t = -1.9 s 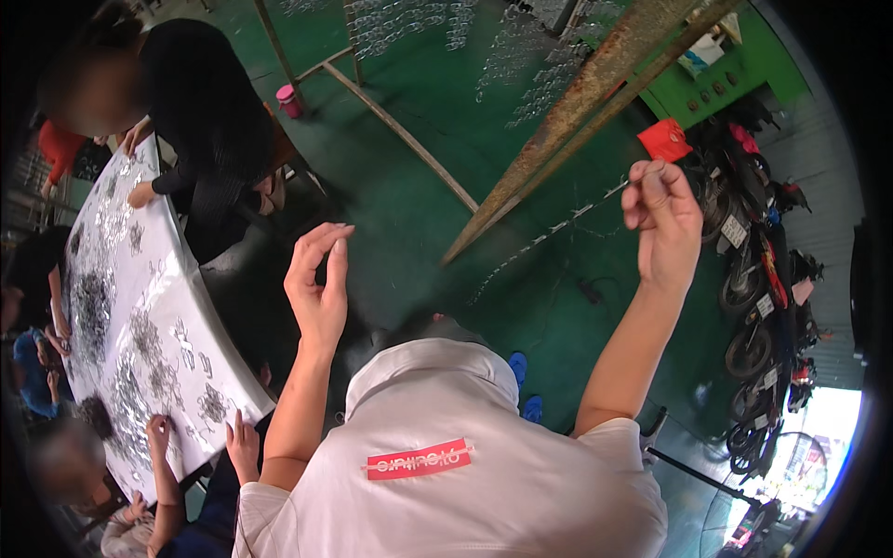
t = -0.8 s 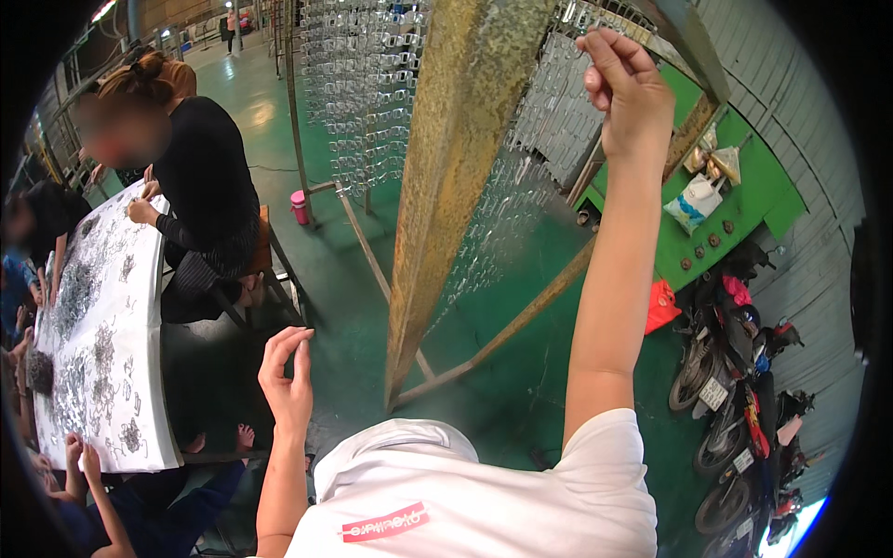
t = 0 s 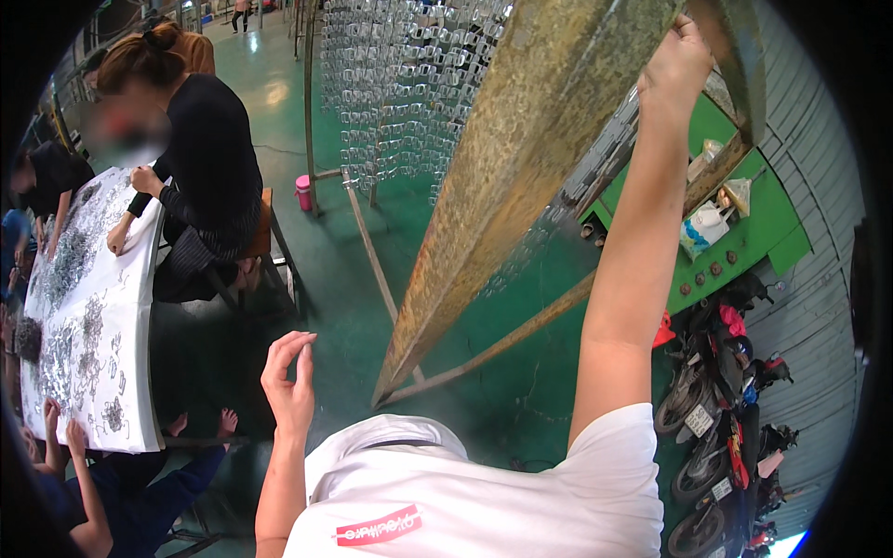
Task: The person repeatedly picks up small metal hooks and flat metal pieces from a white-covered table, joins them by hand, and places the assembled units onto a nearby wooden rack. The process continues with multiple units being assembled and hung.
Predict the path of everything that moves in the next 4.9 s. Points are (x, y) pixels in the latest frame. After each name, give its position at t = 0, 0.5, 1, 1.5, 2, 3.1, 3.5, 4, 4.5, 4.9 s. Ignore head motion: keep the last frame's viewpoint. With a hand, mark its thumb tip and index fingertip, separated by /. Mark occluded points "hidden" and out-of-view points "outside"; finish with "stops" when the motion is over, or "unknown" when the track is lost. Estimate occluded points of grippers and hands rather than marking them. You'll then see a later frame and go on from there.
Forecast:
short chain of metal hooks and flat pieces: hidden hidden hidden (443, 324) (436, 409) (169, 303) (158, 303) (151, 309) (143, 311) (134, 316)
flat metal piece: hidden hidden hidden hidden hidden hidden hidden (130, 352) (121, 323) (130, 314)
left hand: (306, 350)/(310, 339) (291, 348)/(295, 340) (272, 362)/(276, 355) (277, 365)/(280, 359) (268, 363)/(271, 358) (115, 330)/(109, 331) (141, 309)/(126, 309) (129, 350)/(127, 354) (122, 327)/(122, 327) (127, 315)/(128, 316)
right hand: (643, 3)/(647, 7) (614, 212)/(610, 206) (427, 322)/(432, 316) (445, 324)/(448, 323) (449, 402)/(452, 401) (178, 297)/(175, 293) (165, 299)/(160, 295) (157, 302)/(153, 298) (145, 305)/(144, 301) (135, 313)/(136, 308)

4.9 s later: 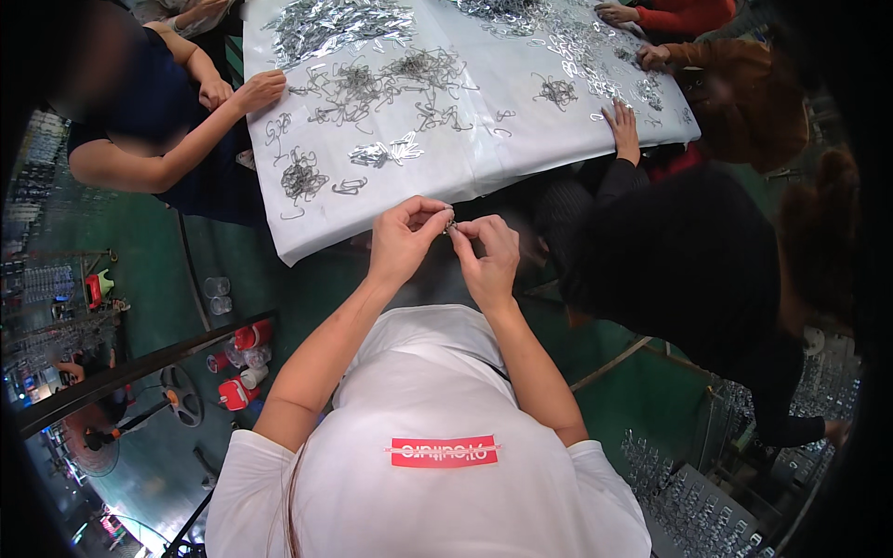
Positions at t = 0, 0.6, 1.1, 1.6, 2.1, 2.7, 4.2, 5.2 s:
short chain of metal hooks and flat pieces: (449, 230) (443, 218) (426, 214) (413, 225) (397, 235) (423, 239) (456, 202) (442, 203)
small wire hook: hidden hidden hidden (410, 108) (370, 132) (417, 186) (461, 199) hidden
flat metal piece: hidden hidden hidden hidden hidden hidden (441, 167) (443, 204)
left hand: (446, 215)/(447, 211) (440, 225)/(438, 216) (429, 229)/(427, 217) (421, 244)/(417, 233) (411, 254)/(406, 244) (421, 247)/(419, 236) (436, 170)/(437, 167) (441, 214)/(438, 203)
right hand: (455, 230)/(463, 232) (464, 202)/(468, 196) (436, 105)/(440, 105) (408, 111)/(411, 108) (371, 136)/(376, 133) (420, 192)/(418, 197) (457, 210)/(460, 205) (445, 112)/(448, 112)

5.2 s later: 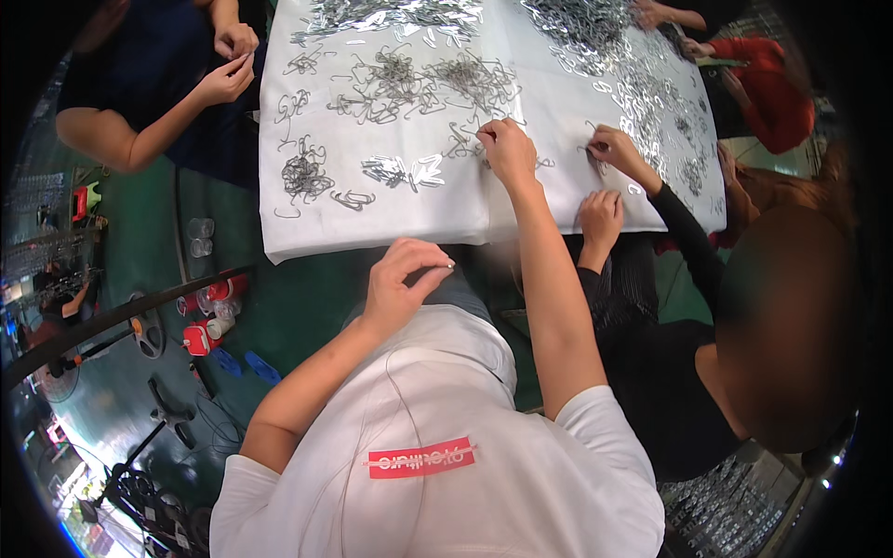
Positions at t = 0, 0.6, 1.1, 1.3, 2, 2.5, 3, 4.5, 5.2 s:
small wire hook: (479, 134) (482, 164) (451, 268) (460, 263) (467, 260) hidden hidden hidden hidden
flat metal piece: hidden hidden hidden hidden (424, 170) (461, 246) (452, 250) (450, 267) hidden
left hand: (445, 272)/(446, 262) (443, 272)/(444, 263) (436, 276)/(441, 267) (442, 277)/(447, 263) (427, 178)/(426, 173) (457, 245)/(458, 238) (443, 258)/(446, 249) (436, 276)/(441, 266) (423, 164)/(420, 155)
right hand: (481, 137)/(484, 136) (483, 162)/(482, 162) (453, 272)/(455, 271) (458, 269)/(462, 265) (463, 266)/(467, 261) (454, 264)/(459, 260) (461, 256)/(464, 252) (458, 271)/(457, 269) (458, 272)/(465, 270)

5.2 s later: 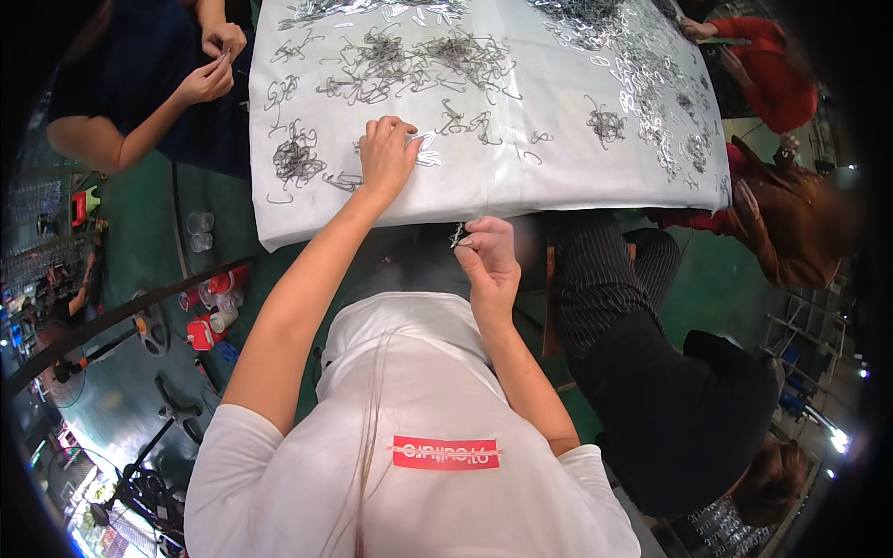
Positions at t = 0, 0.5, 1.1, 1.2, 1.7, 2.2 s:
short chain of metal hooks and flat pieces: (458, 237) (454, 237) (454, 248) (450, 242) (435, 233) (440, 243)
flat metal piece: (416, 135) (444, 161) (452, 242) (450, 241) (442, 242) (443, 247)
small wire hook: hidden hidden hidden hidden (453, 111) (472, 147)
left hand: (417, 143)/(413, 134) (439, 171)/(440, 161) (446, 251)/(446, 239) (442, 251)/(444, 239) (438, 250)/(436, 240) (437, 255)/(435, 245)
right hand: (454, 250)/(461, 247) (452, 246)/(458, 243) (459, 253)/(466, 247) (474, 219)/(478, 212) (457, 114)/(463, 113) (477, 141)/(475, 142)

